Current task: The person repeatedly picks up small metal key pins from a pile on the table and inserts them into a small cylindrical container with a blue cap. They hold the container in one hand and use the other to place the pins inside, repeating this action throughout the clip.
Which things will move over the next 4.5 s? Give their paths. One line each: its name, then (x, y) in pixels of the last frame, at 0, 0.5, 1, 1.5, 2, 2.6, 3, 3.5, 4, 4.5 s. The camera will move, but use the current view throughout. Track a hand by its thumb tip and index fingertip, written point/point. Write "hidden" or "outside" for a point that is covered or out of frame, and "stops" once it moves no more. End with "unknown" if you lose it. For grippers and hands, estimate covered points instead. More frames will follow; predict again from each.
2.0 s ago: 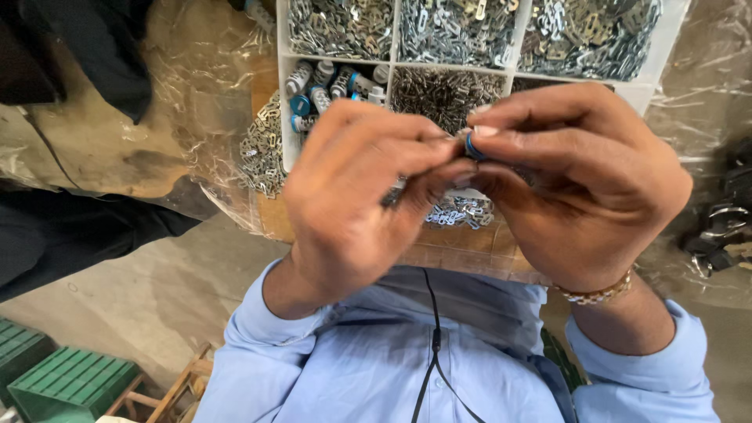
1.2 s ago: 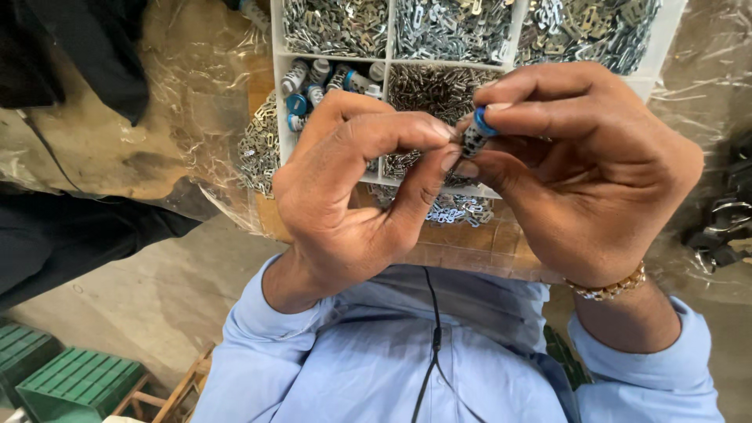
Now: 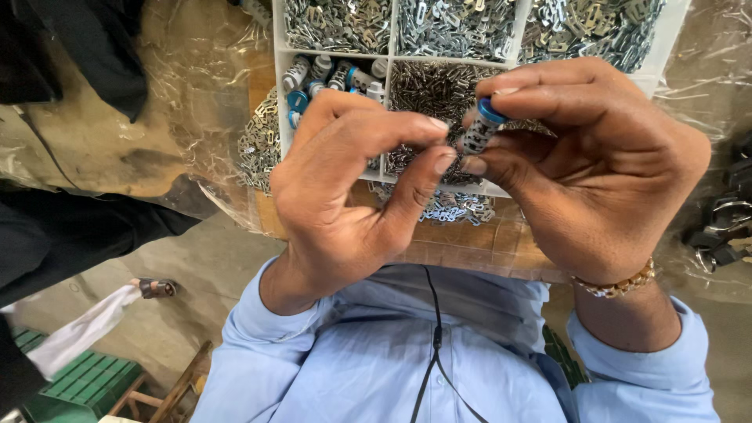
grey lock cylinder with blue cap: (481, 127) (482, 133) (475, 133) (468, 143) (484, 126) (480, 139) (488, 124) (491, 131) (486, 111) (541, 313)
left hand: (446, 145)/(431, 127) (457, 144)/(435, 130) (442, 149)/(412, 129) (465, 152)/(424, 125) (458, 134)/(444, 130) (461, 153)/(446, 139) (432, 145)/(427, 131) (462, 146)/(448, 141) (378, 108)/(356, 113) (698, 114)/(705, 100)
right hand: (478, 140)/(505, 97) (473, 142)/(502, 103) (480, 146)/(495, 109) (464, 159)/(485, 125) (471, 136)/(506, 92) (468, 147)/(508, 124) (477, 135)/(518, 91) (475, 138)/(518, 108) (480, 137)/(501, 72) (524, 320)/(560, 305)

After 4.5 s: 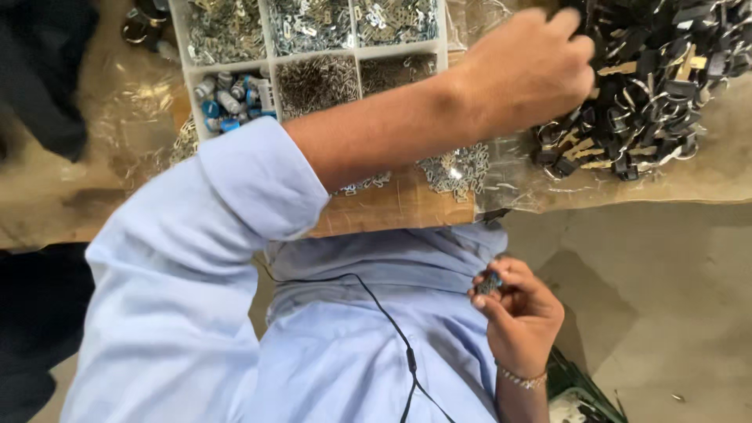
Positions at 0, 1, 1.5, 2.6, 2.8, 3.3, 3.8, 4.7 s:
grey lock cylinder with blue cap: (489, 283) (561, 222) (517, 189) (447, 287) (429, 274) (407, 274) (394, 282) (401, 286)
black-headed keys on a ring: hidden (503, 187) (467, 186) stops
left hand: (542, 90)/(543, 79) (474, 223)/(480, 195) (377, 249)/(382, 226) (381, 258)/(383, 228) (352, 271)/(359, 248) (375, 290)/(380, 272) (315, 219)/(270, 175) (311, 244)/(282, 207)
right hand: (477, 295)/(501, 270) (539, 235)/(582, 215) (500, 202)/(538, 174) (435, 303)/(454, 269) (420, 293)/(436, 253) (410, 300)/(412, 266) (396, 299)/(392, 264) (398, 299)/(400, 264)

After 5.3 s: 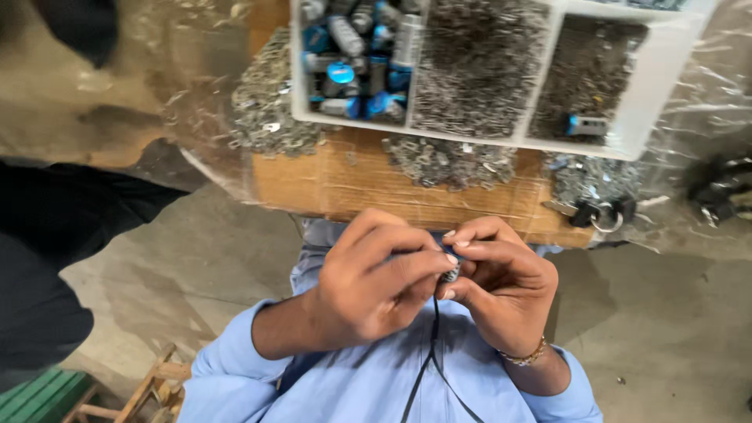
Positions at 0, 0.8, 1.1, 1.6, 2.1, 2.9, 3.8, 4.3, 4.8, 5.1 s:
grey lock cylinder with blue cap: (450, 268) (428, 265) (424, 279) (423, 262) (432, 282) (462, 283) (481, 270) (454, 276) (444, 283) (453, 277)
left hand: (434, 271)/(446, 260) (404, 282)/(421, 273) (411, 280)/(411, 274) (404, 280)/(413, 270) (356, 217)/(346, 177) (434, 296)/(468, 287) (463, 284)/(487, 275) (441, 288)/(457, 271) (431, 290)/(428, 283) (438, 293)/(457, 280)
right hand: (445, 280)/(459, 245) (424, 294)/(432, 257) (421, 298)/(432, 262) (418, 293)/(423, 252) (428, 304)/(436, 264) (452, 305)/(469, 268) (469, 294)/(488, 255) (445, 298)/(459, 257) (436, 301)/(450, 267) (441, 301)/(458, 266)

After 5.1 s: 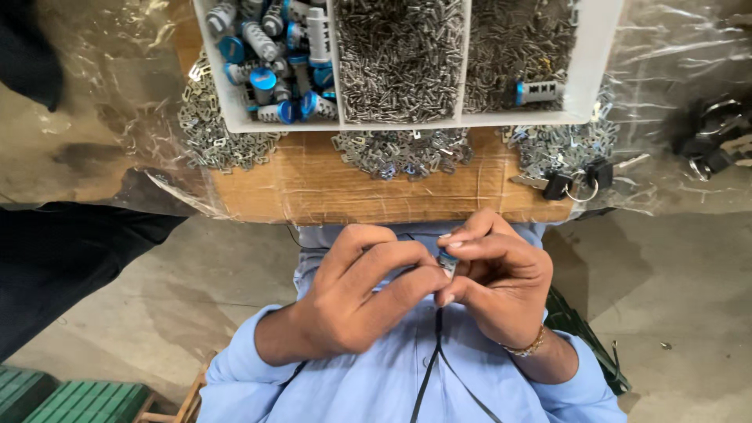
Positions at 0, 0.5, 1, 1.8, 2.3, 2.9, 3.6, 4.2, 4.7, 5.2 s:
grey lock cylinder with blue cap: (447, 263) (465, 266) (448, 254) (453, 256) (441, 249) (443, 288) (611, 223) hidden hidden hidden
grey lock cylinder with blue cap: (537, 92) (537, 92) (537, 92) (537, 92) (537, 92) (537, 92) (537, 92) (537, 92) (527, 97) outside
black-headed keys on a ring: (578, 182) (578, 182) (578, 182) (578, 182) (578, 182) (578, 182) (426, 239) (366, 312) hidden hidden
left hand: (427, 282)/(439, 268) (412, 232)/(409, 198) (422, 270)/(429, 260) (365, 216)/(328, 160) (421, 269)/(424, 260) (439, 299)/(447, 291) (474, 246)/(465, 221) (420, 311)/(421, 290) (390, 75)/(399, 54) (393, 47)/(389, 21)
right hand: (438, 289)/(450, 251) (457, 290)/(471, 250) (443, 274)/(451, 237) (448, 275)/(454, 237) (436, 266)/(441, 229) (442, 294)/(446, 262) (636, 226)/(621, 204) (421, 302)/(428, 265) (574, 91)/(538, 68) outside

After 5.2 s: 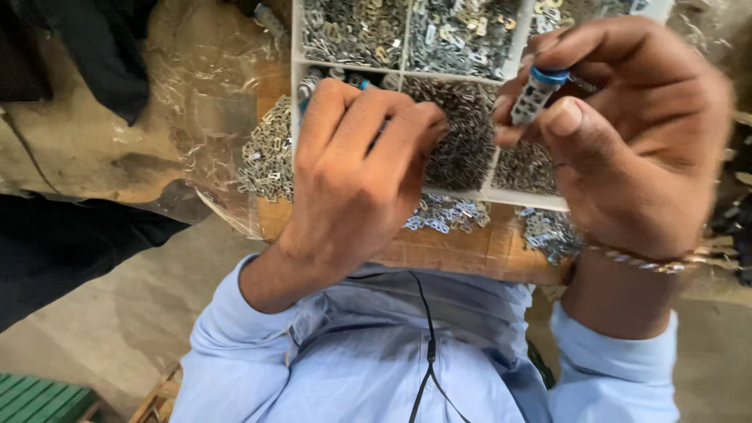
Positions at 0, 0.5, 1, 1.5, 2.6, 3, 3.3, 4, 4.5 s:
grey lock cylinder with blue cap: (536, 94) (489, 140) (488, 148) (490, 146) (489, 132) (484, 142) (485, 145) (485, 158) (480, 151)
left hand: (434, 124)/(437, 107) (469, 163)/(455, 149) (469, 155)/(461, 138) (462, 153)/(461, 135) (443, 145)/(442, 125) (455, 149)/(449, 131) (457, 153)/(452, 136) (466, 154)/(446, 138) (456, 155)/(427, 142)
right hand: (557, 105)/(558, 65) (487, 151)/(509, 117) (473, 159)/(511, 132) (479, 149)/(516, 123) (475, 147)/(512, 105) (477, 148)/(505, 121) (477, 149)/(510, 123) (473, 160)/(507, 139) (475, 158)/(503, 133)

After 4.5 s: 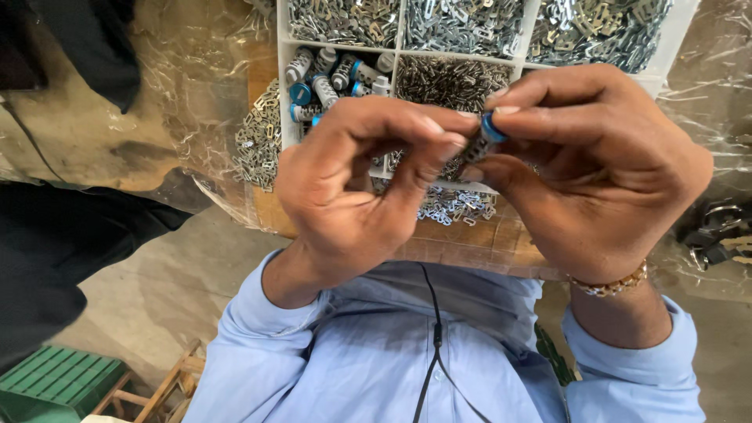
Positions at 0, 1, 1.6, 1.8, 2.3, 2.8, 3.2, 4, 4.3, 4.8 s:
grey lock cylinder with blue cap: (484, 139) (504, 118) (499, 135) (493, 141) (506, 122) (495, 131) (483, 136) (536, 161) (553, 334) (512, 297)
left hand: (458, 143)/(426, 129) (460, 132)/(446, 126) (474, 141)/(449, 142) (475, 144)/(454, 143) (452, 130)/(450, 114) (453, 147)/(450, 136) (441, 162)/(435, 152) (414, 169)/(414, 162) (730, 198)/outside (717, 181)/(699, 165)
right hand: (482, 145)/(512, 118) (490, 134)/(530, 86) (482, 141)/(532, 115) (471, 152)/(523, 124) (499, 130)/(534, 93) (487, 140)/(520, 117) (479, 140)/(499, 125) (532, 203)/(579, 164) (531, 349)/(571, 329) (498, 315)/(529, 293)

